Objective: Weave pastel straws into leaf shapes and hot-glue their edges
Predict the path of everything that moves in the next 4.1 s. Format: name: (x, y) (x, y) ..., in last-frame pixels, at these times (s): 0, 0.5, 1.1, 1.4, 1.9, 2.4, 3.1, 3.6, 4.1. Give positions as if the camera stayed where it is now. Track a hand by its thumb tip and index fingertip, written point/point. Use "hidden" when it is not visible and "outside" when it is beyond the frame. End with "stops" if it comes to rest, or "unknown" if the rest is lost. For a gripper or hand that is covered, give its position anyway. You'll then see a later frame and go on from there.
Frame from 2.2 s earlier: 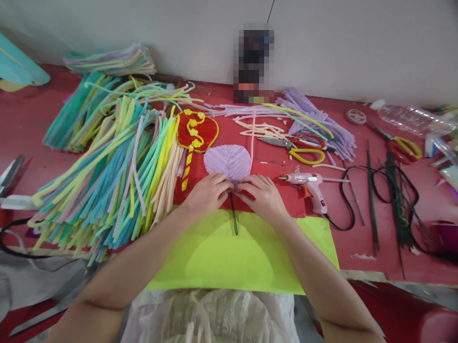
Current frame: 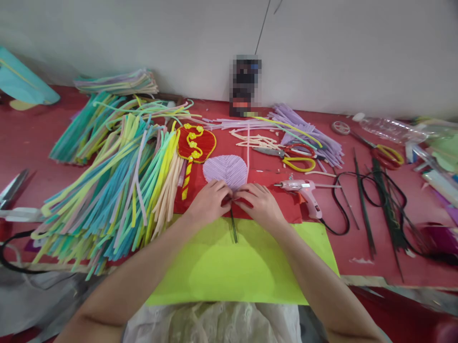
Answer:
pink hot glue gun: (306, 191) (304, 190) (332, 181) (314, 183) stops
right hand: (238, 200)/(235, 199) (308, 203)/(315, 200) (329, 199)/(330, 203) (317, 198)/(318, 202) (298, 191)/(296, 189) (235, 201)/(231, 201) (237, 198)/(234, 199) stops

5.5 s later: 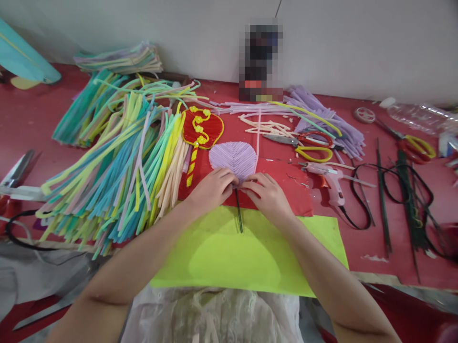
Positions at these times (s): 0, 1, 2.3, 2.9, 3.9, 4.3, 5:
left hand: (231, 185)/(238, 187) (231, 186)/(237, 187) (232, 187)/(237, 189) (231, 185)/(237, 185) (216, 173)/(224, 168) (211, 170)/(212, 159) (230, 156)/(225, 145)
right hand: (244, 188)/(238, 189) (244, 188)/(239, 190) (243, 189)/(238, 190) (243, 190)/(239, 190) (249, 185)/(247, 185) (270, 173)/(266, 168) (277, 171)/(275, 164)

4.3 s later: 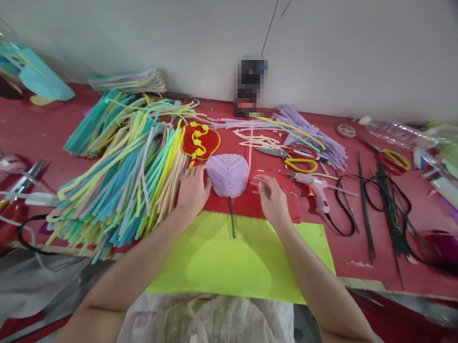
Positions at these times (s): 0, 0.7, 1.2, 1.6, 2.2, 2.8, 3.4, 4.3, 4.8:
lilac woven pipe-cleaner leaf: (228, 174) (233, 169) (247, 181) (270, 158) (241, 170) (239, 182) (234, 181) stops
pale pink pipe-cleaner edging strip: (251, 151) (259, 149) (305, 181) (321, 184) (283, 195) (277, 203) (275, 202) (250, 208) (250, 208)
left hand: (207, 179)/(209, 169) (224, 167)/(220, 157) (235, 171)/(236, 156) (256, 185)/(253, 184) (231, 177)/(229, 169) (231, 186)/(228, 179) (220, 179)/(222, 175) (234, 193)/(238, 188) (232, 202)/(240, 190)
right hand: (260, 182)/(257, 178) (266, 181)/(264, 174) (276, 179)/(271, 179) (298, 169)/(292, 170) (287, 171)/(275, 170) (277, 177)/(271, 179) (273, 178)/(269, 184) (289, 179)/(290, 184) (260, 185)/(257, 180)

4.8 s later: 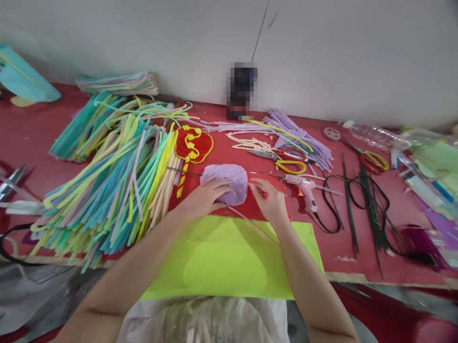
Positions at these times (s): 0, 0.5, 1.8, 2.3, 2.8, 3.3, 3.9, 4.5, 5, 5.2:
pink hot glue gun: (305, 188) hidden (273, 201) (269, 207) (266, 213) stops

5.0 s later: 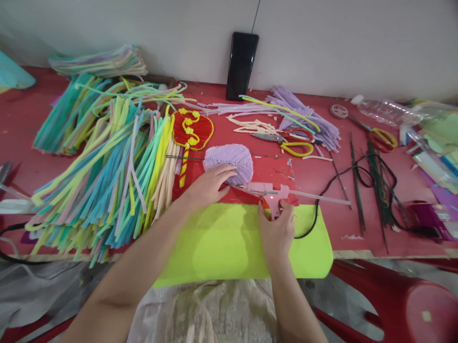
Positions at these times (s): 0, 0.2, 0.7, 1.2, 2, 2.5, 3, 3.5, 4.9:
pink hot glue gun: (272, 195) (272, 195) (272, 195) (273, 195) (276, 196) (278, 197) (281, 197) (284, 196) (288, 190)
right hand: (262, 205)/(277, 202) (262, 205)/(277, 202) (264, 206)/(276, 202) (265, 207)/(276, 202) (268, 208)/(279, 204) (269, 208)/(280, 204) (271, 206)/(282, 205) (275, 205)/(287, 203) (280, 201)/(289, 198)

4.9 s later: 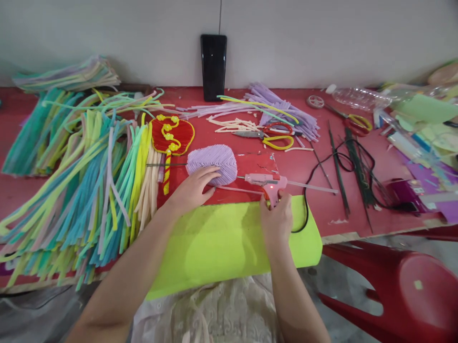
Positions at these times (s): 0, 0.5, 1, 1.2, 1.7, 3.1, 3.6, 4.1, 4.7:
pink hot glue gun: (271, 185) (271, 184) (298, 155) (292, 155) stops
pale pink pipe-cleaner edging strip: (243, 191) (243, 191) (243, 191) (243, 191) (244, 188) (244, 169) stops
left hand: (213, 187)/(222, 176) (213, 187)/(223, 177) (216, 188)/(222, 177) (218, 187)/(222, 176) (219, 186)/(223, 181) (220, 187)/(223, 182) (221, 189)/(222, 183) (193, 173)/(194, 173) (200, 177)/(196, 181)
right hand: (265, 196)/(274, 192) (265, 195)/(273, 192) (289, 164)/(303, 159) (283, 161)/(297, 156) (248, 189)/(249, 185) (249, 173)/(241, 174) (246, 176)/(236, 176) stops

